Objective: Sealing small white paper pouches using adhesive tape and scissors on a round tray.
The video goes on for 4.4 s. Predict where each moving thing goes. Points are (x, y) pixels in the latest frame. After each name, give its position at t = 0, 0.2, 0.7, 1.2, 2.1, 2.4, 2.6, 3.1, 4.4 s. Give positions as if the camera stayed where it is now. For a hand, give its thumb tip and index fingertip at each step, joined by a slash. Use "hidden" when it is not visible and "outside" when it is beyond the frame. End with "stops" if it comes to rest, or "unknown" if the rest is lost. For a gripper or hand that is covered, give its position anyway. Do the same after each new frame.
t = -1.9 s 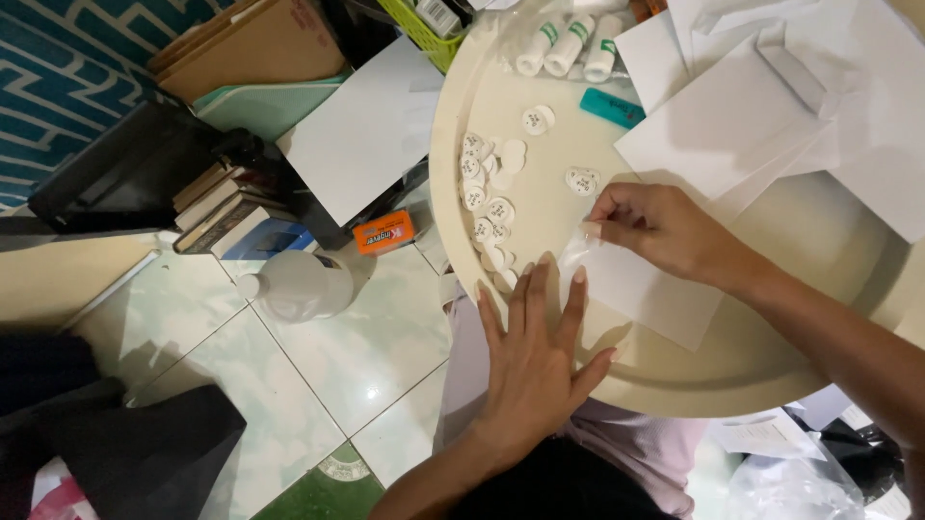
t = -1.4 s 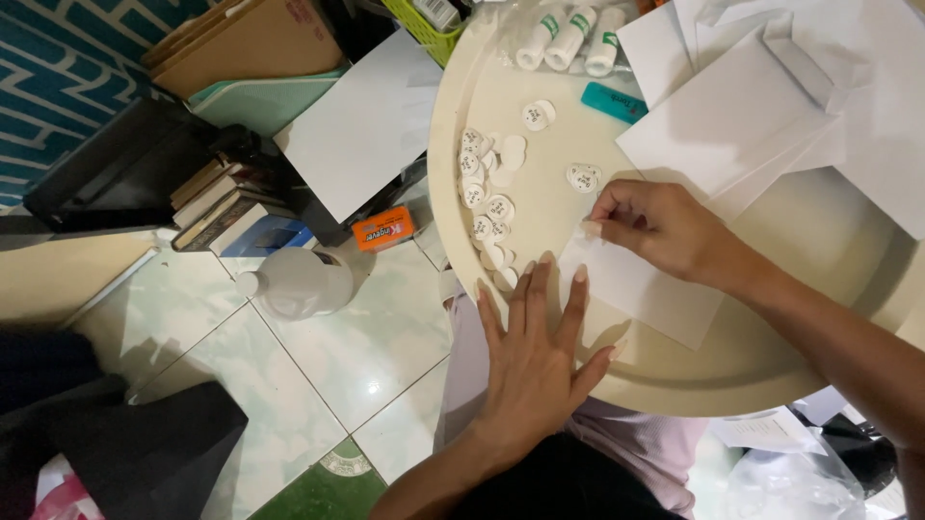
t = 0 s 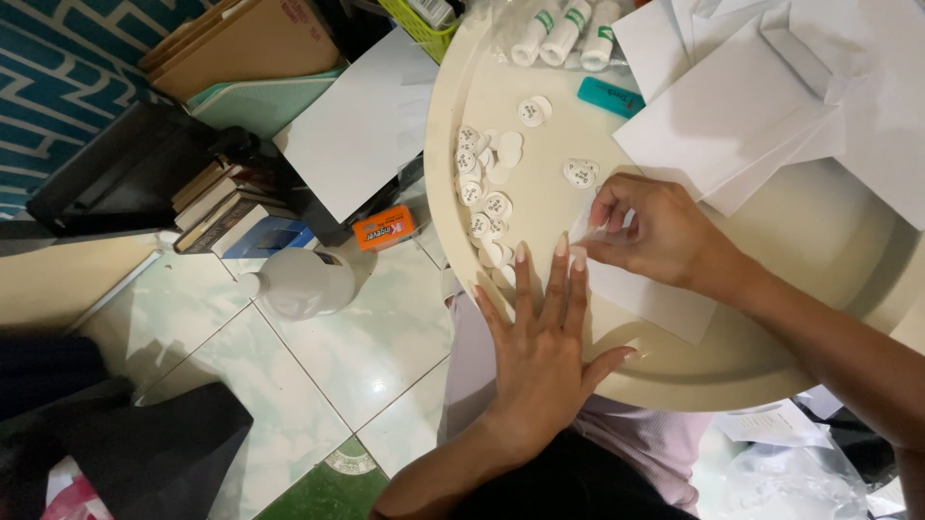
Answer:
left hand: (639, 350)/(578, 257) (637, 348)/(579, 258) (633, 344)/(580, 259) (626, 341)/(583, 259) (619, 350)/(578, 275) (620, 350)/(571, 277) (618, 350)/(569, 276) (618, 351)/(569, 277) (644, 350)/(583, 263)
right hand: (583, 249)/(602, 232) (581, 245)/(604, 230) (581, 235)/(602, 232) (592, 242)/(603, 243) (606, 240)/(598, 238) (595, 239)/(594, 235) (592, 239)/(595, 236) (588, 238)/(597, 237) (584, 238)/(606, 239)

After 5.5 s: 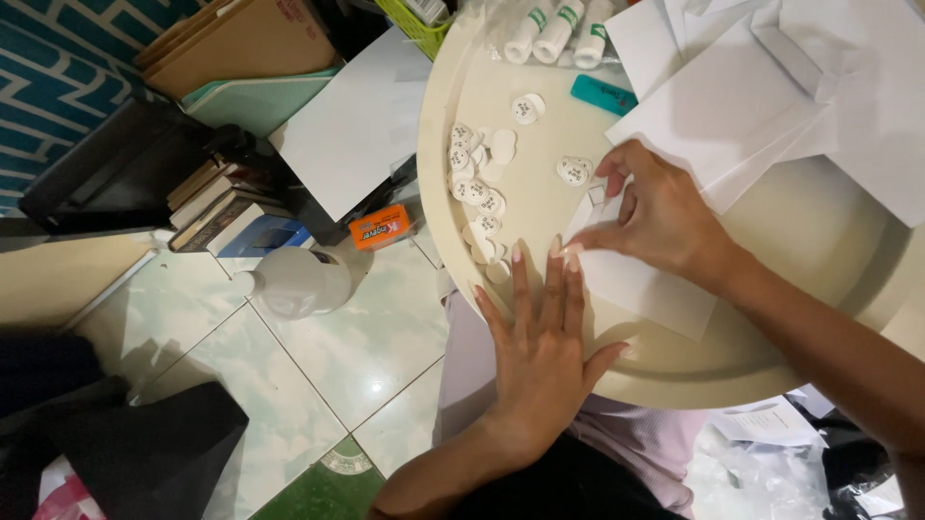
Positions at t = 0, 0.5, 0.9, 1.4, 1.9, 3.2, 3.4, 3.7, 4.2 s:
white paper pouch: (637, 274) (646, 275) (634, 277) (638, 281) (654, 136) (615, 190) stops
strip of clear tape: hidden hidden hidden hidden hidden (621, 266) (638, 263) (706, 224) (660, 257)
left hand: (629, 340)/(573, 258) (627, 344)/(573, 266) (631, 375)/(573, 289) (630, 377)/(569, 293) (415, 286)/(386, 254) (559, 303)/(610, 279) (589, 305)/(624, 272) (612, 325)/(587, 247) (668, 374)/(624, 273)
right hand: (574, 245)/(605, 181) (620, 207)/(625, 176) (622, 227)/(632, 203) (632, 244)/(642, 218) (626, 243)/(615, 246) (647, 273)/(628, 248) (657, 267)/(656, 257) (727, 218)/(722, 217) (688, 241)/(680, 249)

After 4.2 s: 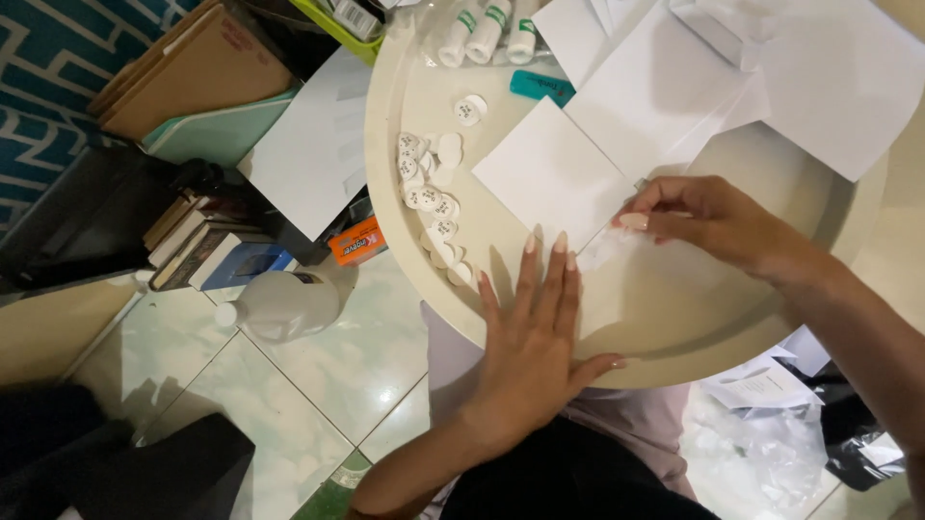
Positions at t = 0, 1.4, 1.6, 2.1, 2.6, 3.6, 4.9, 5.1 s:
left hand: (625, 356)/(573, 261) (639, 380)/(603, 273) (639, 380)/(602, 272) (633, 376)/(600, 276) (662, 371)/(611, 258) (661, 363)/(609, 257) (659, 365)/(591, 253) (655, 366)/(601, 256)
right hand: (631, 223)/(625, 231) (621, 232)/(624, 238) (615, 232)/(619, 239) (614, 233)/(623, 241) (615, 232)/(620, 242) (616, 245)/(621, 241) (648, 195)/(650, 192) (630, 227)/(638, 184)

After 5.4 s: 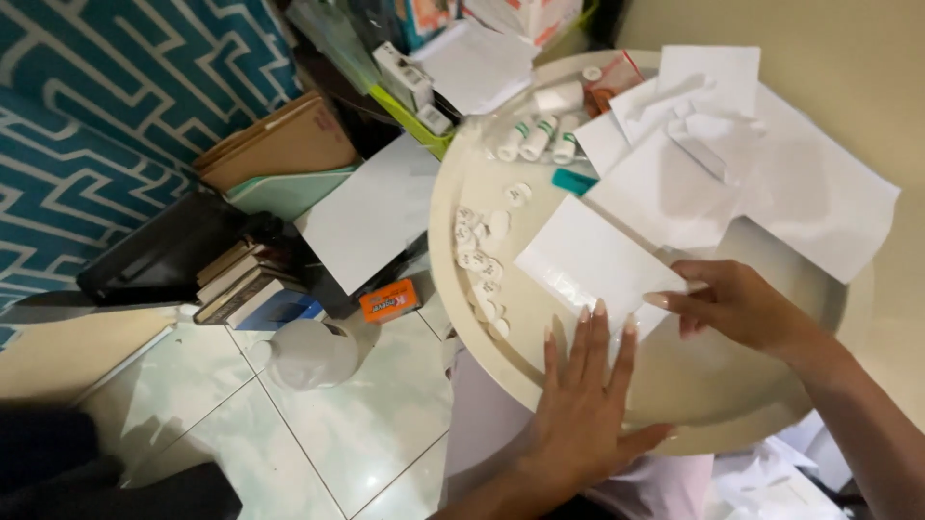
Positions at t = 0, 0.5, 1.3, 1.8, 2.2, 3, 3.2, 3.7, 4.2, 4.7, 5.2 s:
white paper pouch: (598, 269) (608, 331) (495, 61) (488, 60) (494, 51) (476, 105) stops
white paper pouch: (661, 183) (661, 183) (661, 183) (661, 183) (661, 183) (668, 207) (679, 238) (682, 360) (634, 346) (630, 353) (635, 342)
strip of clear tape: (640, 315) (691, 354) hidden hidden hidden hidden hidden hidden hidden hidden hidden
left hand: (675, 428)/(632, 325) (511, 363)/(427, 294) (474, 85)/(472, 61) (479, 80)/(458, 56) (514, 74)/(473, 65) (601, 223)/(612, 191) (647, 250)/(630, 165) (617, 337)/(633, 306) (525, 354)/(522, 326) (410, 279)/(413, 276) (468, 305)/(464, 292)
right hand: (659, 300)/(676, 302) (710, 320)/(689, 302) (695, 241)/(678, 212) (708, 226)/(696, 206) (721, 194)/(774, 150) (737, 188)/(770, 156) (747, 203)/(763, 167) (671, 279)/(646, 277) (594, 287)/(586, 278) (589, 296)/(580, 292) (591, 287)/(578, 288)

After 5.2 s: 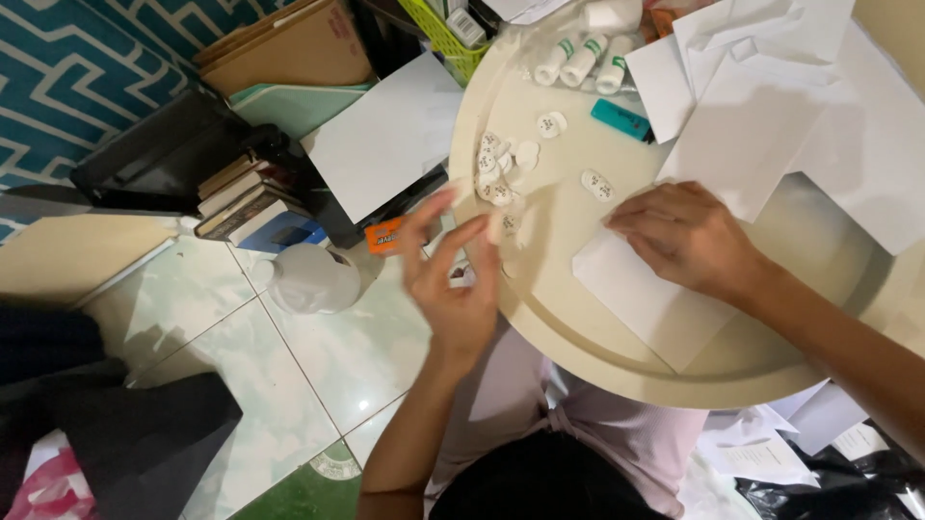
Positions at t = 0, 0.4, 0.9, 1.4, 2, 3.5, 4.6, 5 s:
strip of clear tape: hidden (588, 249) (617, 242) (614, 244) (599, 259) (603, 252) stops
left hand: (494, 234)/(491, 219) (549, 264)/(583, 252) (589, 307)/(595, 240) (635, 345)/(596, 262) (636, 360)/(595, 276) (654, 365)/(597, 267) (647, 363)/(594, 271) (645, 362)/(593, 270)
right hand: (624, 230)/(611, 229) (625, 245)/(610, 231) (641, 237)/(634, 232) (642, 223)/(627, 229) (615, 246)/(611, 252) (607, 246)/(611, 255) (597, 266)/(626, 244) (611, 244)/(635, 232)

